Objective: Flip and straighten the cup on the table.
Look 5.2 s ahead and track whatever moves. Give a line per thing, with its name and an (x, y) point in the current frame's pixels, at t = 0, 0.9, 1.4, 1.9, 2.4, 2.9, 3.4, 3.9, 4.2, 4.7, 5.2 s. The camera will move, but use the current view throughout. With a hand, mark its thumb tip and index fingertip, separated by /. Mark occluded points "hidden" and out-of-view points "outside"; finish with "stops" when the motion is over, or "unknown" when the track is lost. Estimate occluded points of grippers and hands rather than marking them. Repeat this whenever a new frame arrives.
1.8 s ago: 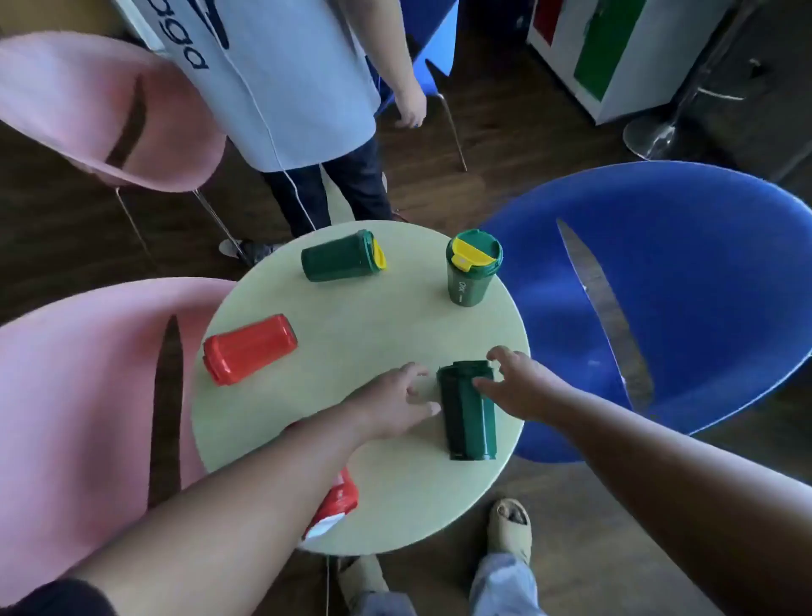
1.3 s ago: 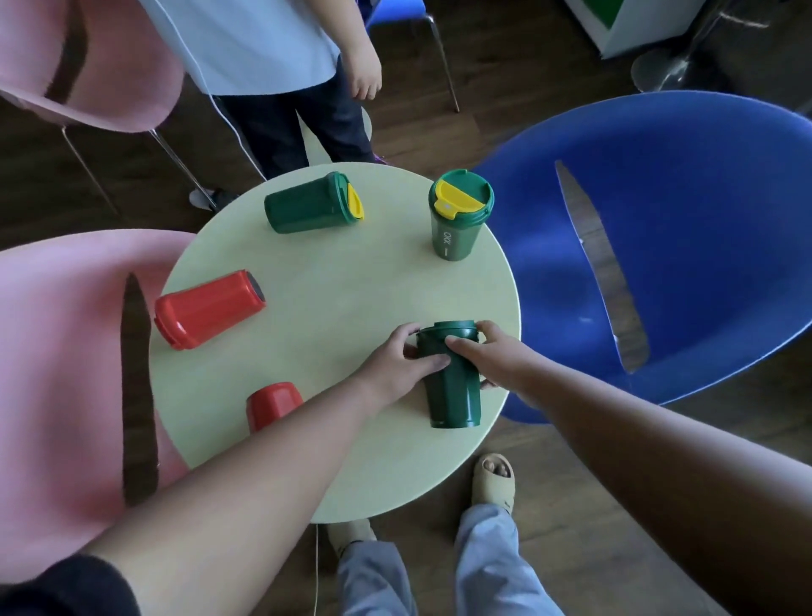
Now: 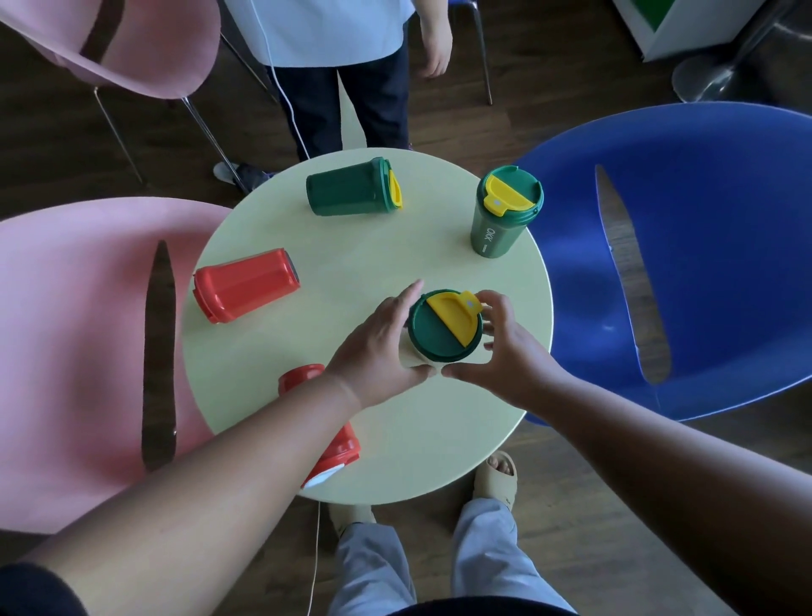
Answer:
red cup with white lid flap: (320, 425) (289, 434) (300, 408) (309, 354) (316, 343) (329, 337) stops
red cup with white lid flap: (245, 285) (245, 285) (245, 285) (245, 285) (245, 285) (245, 285) (245, 285) (238, 281) (241, 281) (276, 244) (328, 261)
left hand: (432, 368)/(417, 280) (319, 477)/(294, 409) (311, 396)/(307, 361) (313, 323)/(303, 315) (313, 318)/(311, 306) (325, 313)/(320, 302) (232, 295)/(228, 288) (221, 310)/(200, 261) (230, 317)/(217, 257) (293, 248)/(266, 217) (356, 256)/(303, 231)
right hand: (440, 374)/(471, 299) (337, 471)/(325, 399) (335, 389)/(340, 370) (342, 330)/(346, 325) (345, 326)/(358, 315) (353, 331)/(362, 303) (311, 266)/(314, 250) (252, 274)/(239, 255) (253, 275)/(247, 258) (291, 260)/(293, 233) (338, 275)/(344, 249)

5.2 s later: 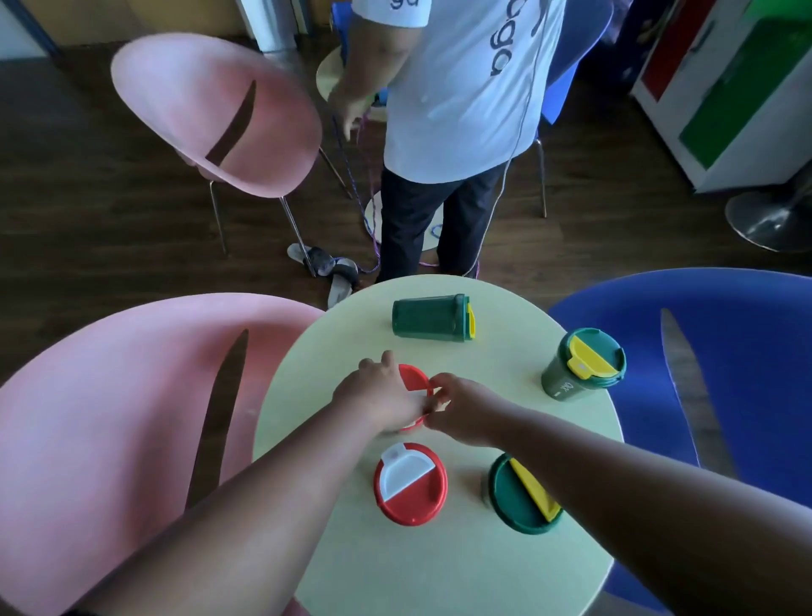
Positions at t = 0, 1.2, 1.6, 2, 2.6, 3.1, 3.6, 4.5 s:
green cup with yellow lid flap: (433, 318) (448, 316) (449, 322) (425, 335) (403, 337) (395, 339) stops
green cup with yellow lid flap: (584, 363) (584, 363) (584, 363) (584, 363) (584, 363) (584, 363) (586, 359) (502, 384)
left hand: (440, 400)/(389, 361) (454, 335)/(451, 284) (450, 344)/(445, 299) (419, 363)/(417, 308) (403, 363)/(407, 305) (524, 347)/(520, 306) (614, 394)/(583, 326) (515, 414)/(492, 352)
right hand: (422, 417)/(425, 386) (472, 332)/(469, 340) (465, 325)/(462, 339) (432, 332)/(452, 338) (417, 344)/(435, 334) (573, 319)/(573, 314) (605, 356)/(610, 341) (518, 386)/(525, 368)

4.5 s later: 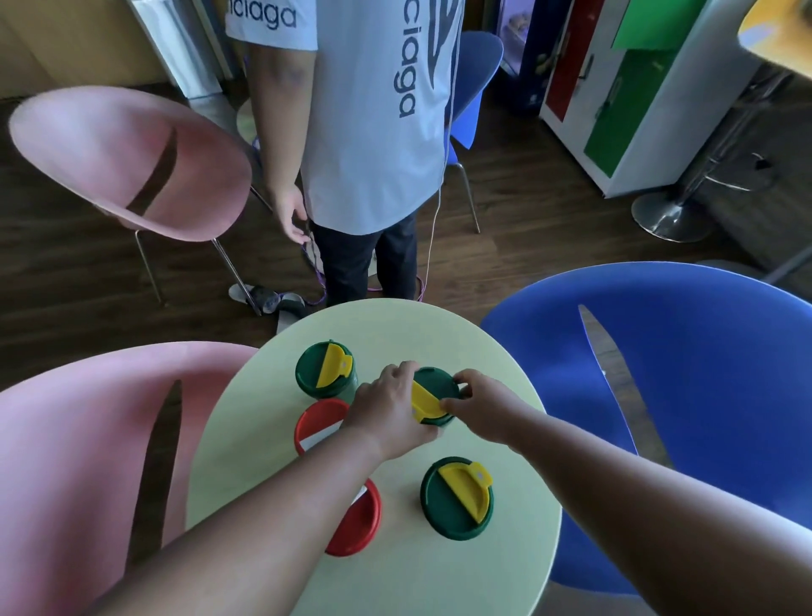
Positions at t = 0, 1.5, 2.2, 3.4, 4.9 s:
green cup with yellow lid flap: (457, 497) (457, 497) (457, 497) (457, 497) (440, 486)
red cup with white lid flap: (354, 518) (354, 518) (354, 518) (354, 518) (367, 499)
green cup with yellow lid flap: (326, 372) (376, 385) (381, 387) (380, 389) (372, 394)
left hand: (442, 425)/(416, 368) (390, 406)/(382, 350) (382, 407)/(388, 349) (384, 414)/(381, 350) (353, 539)/(385, 471)
right hand: (443, 397)/(451, 379) (416, 425)/(424, 358) (423, 420)/(437, 365) (427, 435)/(439, 366) (456, 525)/(414, 447)

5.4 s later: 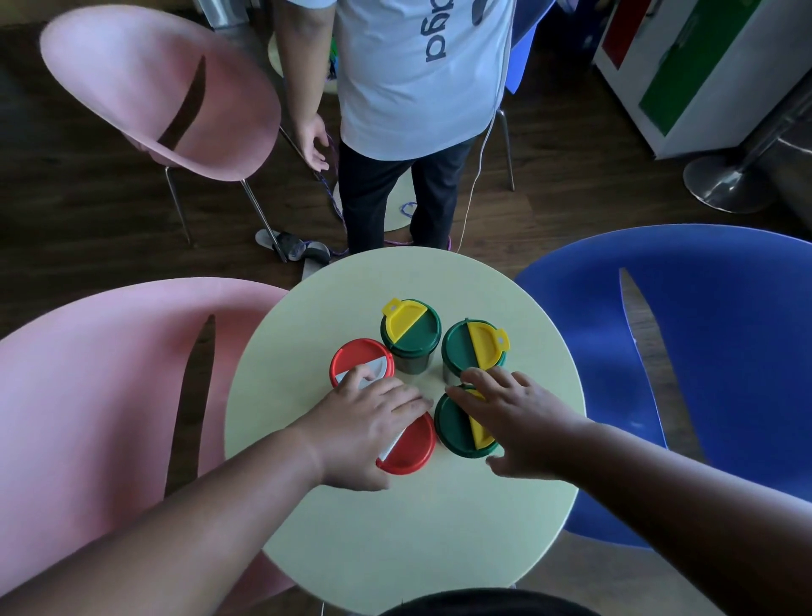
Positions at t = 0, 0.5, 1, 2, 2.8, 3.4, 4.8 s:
left hand: (389, 474)/(424, 401) (403, 482)/(405, 400) (421, 481)/(400, 413) (389, 462)/(416, 410) (392, 466)/(418, 414) (430, 347)/(398, 293) (415, 352)/(392, 284)
right hand: (477, 459)/(443, 379) (464, 463)/(457, 381) (461, 456)/(473, 377) (467, 449)/(460, 370) (467, 450)/(466, 368) (460, 365)/(481, 341) (465, 357)/(475, 306)

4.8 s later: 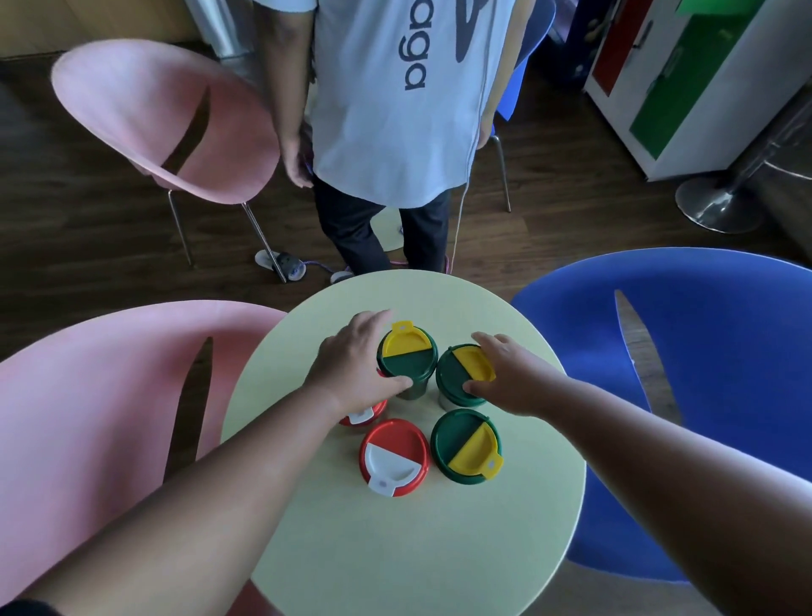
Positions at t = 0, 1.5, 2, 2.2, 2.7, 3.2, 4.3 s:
left hand: (410, 377)/(388, 309) (359, 416)/(359, 358) (338, 378)/(354, 363) (343, 374)/(363, 361) (343, 372)/(363, 358) (372, 443)/(362, 433) (376, 452)/(381, 437)
right hand: (461, 382)/(471, 331) (465, 384)/(466, 337) (466, 382)/(467, 336) (466, 383)/(466, 336) (466, 385)/(466, 338) (481, 410)/(492, 392) (480, 427)/(481, 419)

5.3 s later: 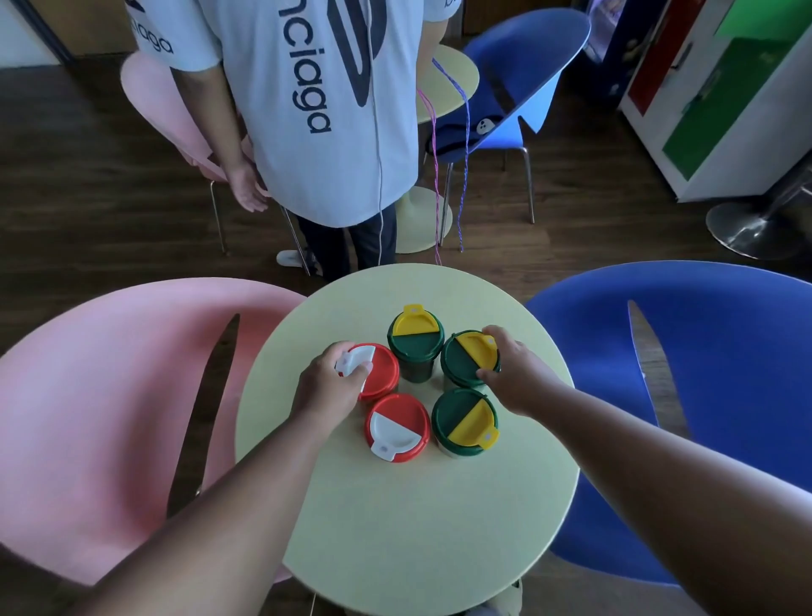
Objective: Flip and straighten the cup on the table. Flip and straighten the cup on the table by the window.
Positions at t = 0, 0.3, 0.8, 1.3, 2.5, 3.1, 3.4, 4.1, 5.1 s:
red cup with white lid flap: (370, 371) (371, 372) (371, 372) (377, 398) hidden hidden hidden hidden hidden
left hand: (366, 359)/(353, 344) (367, 360)/(353, 344) (358, 351)/(347, 336) (448, 337)/(446, 324) unknown
right hand: (479, 367)/(484, 328) (478, 368)/(484, 328) (486, 358)/(496, 324) (548, 374)/(557, 357) unknown

